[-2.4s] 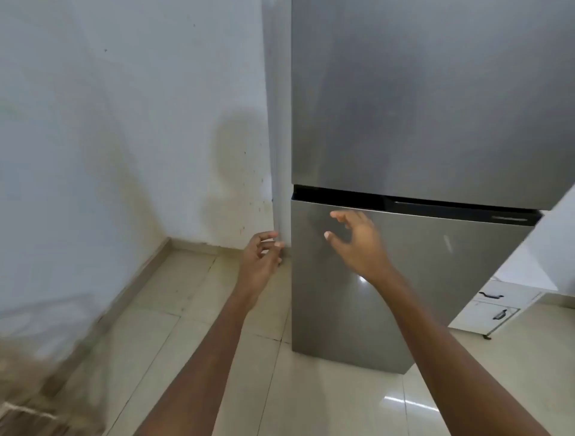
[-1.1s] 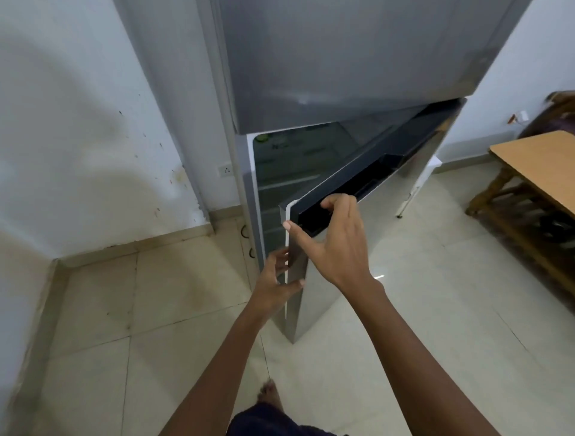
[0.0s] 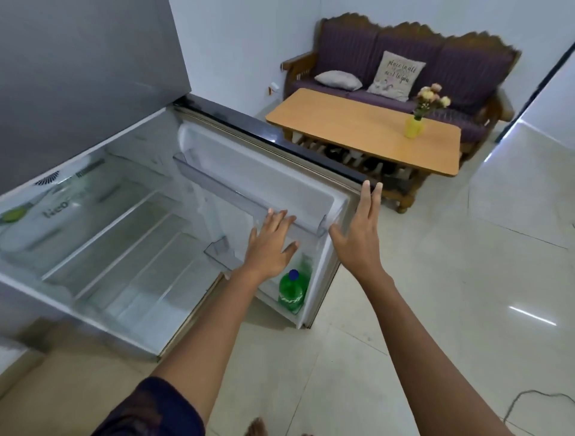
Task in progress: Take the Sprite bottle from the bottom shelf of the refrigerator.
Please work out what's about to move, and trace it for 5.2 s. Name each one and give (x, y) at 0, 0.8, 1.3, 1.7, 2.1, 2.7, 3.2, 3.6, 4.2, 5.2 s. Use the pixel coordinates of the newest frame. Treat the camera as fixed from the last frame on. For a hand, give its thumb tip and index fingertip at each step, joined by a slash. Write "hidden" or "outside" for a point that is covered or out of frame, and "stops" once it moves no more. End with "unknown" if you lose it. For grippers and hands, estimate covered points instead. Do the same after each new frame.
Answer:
grey lower refrigerator door: (261, 207) (284, 215) (284, 215) (284, 215) (284, 215) (284, 215) (268, 204) (230, 242) (161, 234) (160, 235)
green Sprite bottle: (291, 291) (291, 291) (296, 276) (295, 276) (296, 269) (333, 274) (392, 264) (338, 273) (208, 278) (183, 244)
blue bottle cap: (294, 274) (294, 274) (301, 267) (299, 269) (301, 265) (355, 255) (415, 235) (347, 234) (207, 233) (189, 203)
left hand: (298, 240)/(293, 214) (279, 289)/(266, 261) (285, 295)/(268, 275) (279, 300)/(269, 277) (276, 301)/(268, 280) (296, 260)/(272, 229) (311, 251)/(311, 221) (230, 309)/(210, 275) (128, 318)/(45, 307) (76, 267)/(31, 261)
right hand: (332, 220)/(368, 182) (321, 287)/(323, 267) (291, 282)/(309, 262) (283, 281)/(301, 264) (283, 275)/(301, 256) (319, 275)/(347, 251) (377, 265)/(403, 237) (328, 282)/(341, 242) (187, 288)/(196, 241) (158, 247)/(170, 208)

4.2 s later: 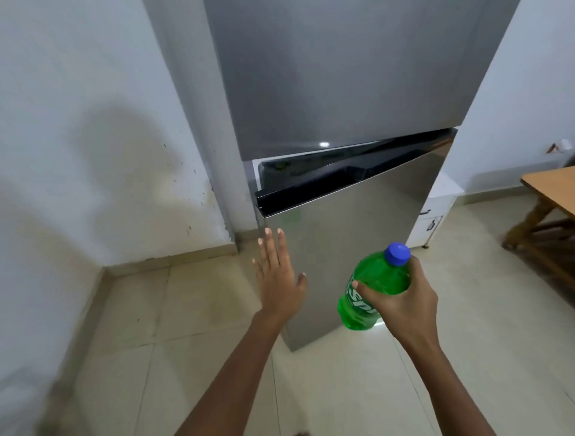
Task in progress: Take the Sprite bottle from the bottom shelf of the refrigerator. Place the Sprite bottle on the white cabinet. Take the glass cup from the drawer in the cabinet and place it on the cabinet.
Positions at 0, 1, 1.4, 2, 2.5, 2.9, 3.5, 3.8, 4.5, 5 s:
grey lower refrigerator door: (350, 229) (344, 229) (316, 232) (316, 232) (316, 232) hidden hidden hidden hidden hidden
green Sprite bottle: (372, 289) (369, 248) (478, 247) (569, 212) (522, 165) (485, 147) (448, 156) (445, 159) stops
blue bottle cap: (397, 253) (392, 214) (521, 213) outside (546, 133) (502, 117) (460, 135) stops
left hand: (303, 271)/(276, 229) (297, 216)/(281, 198) (398, 223)/(399, 213) (494, 191)/(493, 181) (473, 156)/(475, 147) (444, 150)/(441, 144) (420, 169)/(414, 168) (415, 184)/(404, 181) (421, 195)/(409, 189) (424, 191)/(409, 190)
right hand: (356, 284)/(387, 254) (354, 239)/(382, 216) (465, 236)/(505, 214) (566, 197)/outside (518, 149)/(534, 135) (483, 133)/(495, 122) (447, 147)/(454, 138) (444, 150)/(451, 142) (446, 199)/(443, 194) (427, 223)/(419, 213)

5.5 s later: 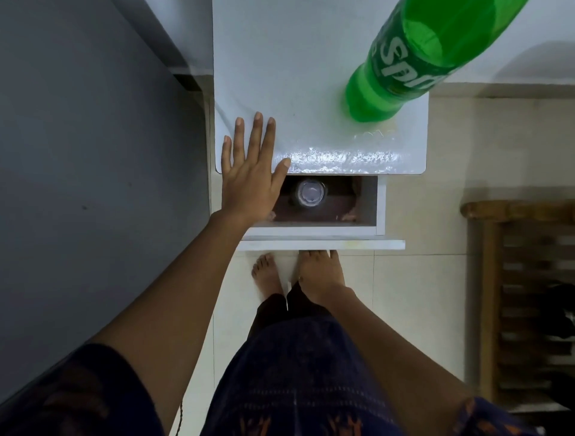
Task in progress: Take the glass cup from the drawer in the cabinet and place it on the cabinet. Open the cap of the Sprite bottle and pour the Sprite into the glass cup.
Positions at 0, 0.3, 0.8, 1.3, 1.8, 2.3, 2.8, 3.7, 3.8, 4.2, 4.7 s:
clear glass cup: (310, 192) (310, 192) (304, 204) (333, 202) (311, 72) (304, 72) stops
left hand: (285, 158)/(267, 120) (285, 158)/(268, 119) (284, 157)/(267, 118) (281, 157)/(268, 114) (288, 154)/(269, 121) (285, 158)/(268, 120) (285, 157)/(268, 117) (287, 159)/(268, 124) (286, 158)/(267, 123) (288, 163)/(281, 131) (548, 22)/outside
right hand: (303, 273)/(304, 246) (294, 276)/(292, 269) (292, 214)/(313, 189) (348, 211)/(329, 209) (282, 103)/(324, 67) (308, 134)/(331, 105) (309, 257)/(306, 230) (292, 211)/(313, 176) (292, 215)/(312, 176) (352, 179)/(350, 167) outside

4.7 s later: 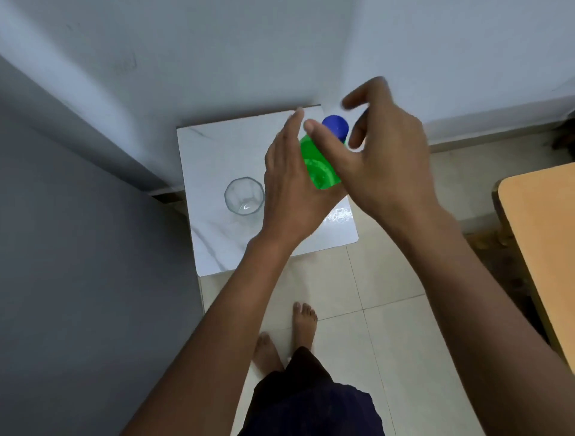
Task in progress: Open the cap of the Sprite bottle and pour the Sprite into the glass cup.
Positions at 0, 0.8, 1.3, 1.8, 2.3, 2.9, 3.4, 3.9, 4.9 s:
green Sprite bottle: (320, 162) (322, 163) (322, 164) (321, 163) (321, 164) (315, 175) (316, 177) (315, 175) (311, 177)
blue bottle cap: (335, 128) (329, 132) (328, 129) (329, 127) (330, 128) (333, 129) (333, 129) (325, 99) (242, 247)
left hand: (358, 174)/(307, 117) (349, 171)/(317, 127) (350, 176)/(316, 131) (350, 176)/(315, 132) (352, 178)/(316, 133) (335, 126)/(365, 94) (345, 156)/(357, 95) (349, 111)/(314, 91) (253, 250)/(238, 238)
right hand: (313, 117)/(350, 103) (327, 144)/(321, 128) (327, 136)/(324, 116) (325, 137)/(321, 118) (331, 140)/(314, 115) (321, 203)/(340, 133) (307, 201)/(336, 145) (295, 205)/(334, 155) (293, 207)/(327, 163)

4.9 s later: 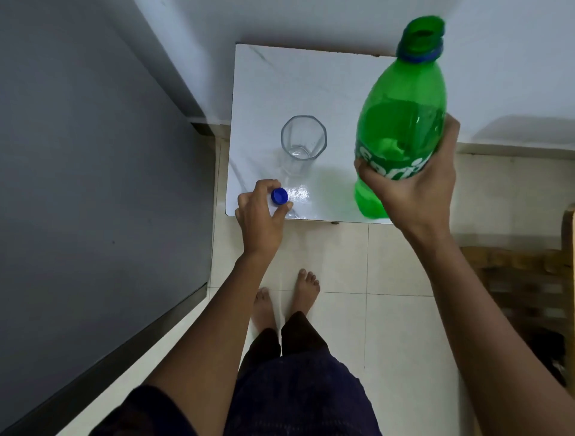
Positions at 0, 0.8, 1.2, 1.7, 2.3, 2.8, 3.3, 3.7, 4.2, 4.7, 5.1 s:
green Sprite bottle: (400, 130) (393, 190) (396, 191) (402, 188) (406, 186) (410, 184) (410, 181) (409, 182) (407, 180) (387, 159) (408, 121)
left hand: (290, 202)/(278, 185) (285, 209)/(258, 177) (285, 209)/(258, 177) (285, 209)/(258, 178) (285, 209)/(257, 177) (284, 209)/(257, 178) (285, 209)/(258, 178) (285, 210)/(259, 178) (285, 209)/(258, 178) (287, 208)/(262, 176) (284, 203)/(277, 185)
right hand: (363, 163)/(420, 120) (374, 226)/(402, 161) (380, 222)/(402, 157) (388, 220)/(407, 151) (392, 217)/(411, 148) (394, 216)/(414, 146) (393, 213)/(416, 140) (395, 215)/(415, 142) (389, 213)/(412, 140) (365, 190)/(409, 119) (364, 148)/(432, 112)

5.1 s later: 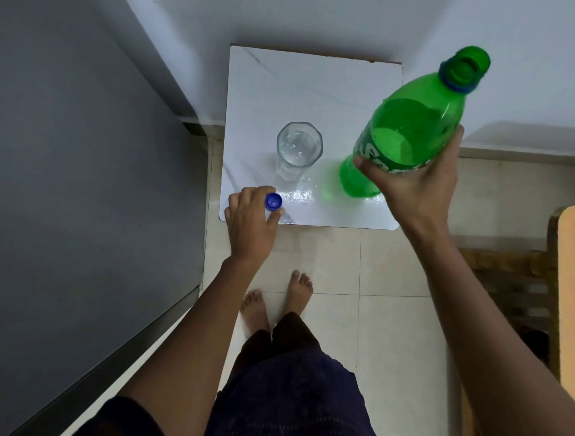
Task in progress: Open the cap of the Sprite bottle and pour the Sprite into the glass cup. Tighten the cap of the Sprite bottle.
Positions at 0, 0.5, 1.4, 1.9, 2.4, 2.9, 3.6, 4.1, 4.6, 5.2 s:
green Sprite bottle: (404, 130) (404, 135) (438, 131) (432, 134) (425, 137) (426, 132) (424, 131) (425, 131) (425, 132) (417, 138)
blue bottle cap: (273, 201) (270, 200) (494, 79) (492, 79) (481, 85) (478, 84) (473, 85) (468, 85) (457, 87) (456, 94)
left hand: (278, 208)/(271, 190) (284, 205)/(267, 186) (498, 105)/(479, 61) (457, 151)/(448, 71) (446, 153)/(436, 85) (443, 156)/(434, 87) (443, 150)/(429, 85) (445, 150)/(433, 84) (444, 151)/(440, 98) (391, 136)/(367, 87)
right hand: (360, 156)/(427, 121) (365, 159)/(439, 122) (437, 146)/(464, 108) (520, 109)/(529, 29) (469, 91)/(487, 63) (469, 90)/(506, 69) (470, 75)/(511, 59) (462, 70)/(503, 81) (451, 66)/(495, 90) (424, 193)/(462, 142)

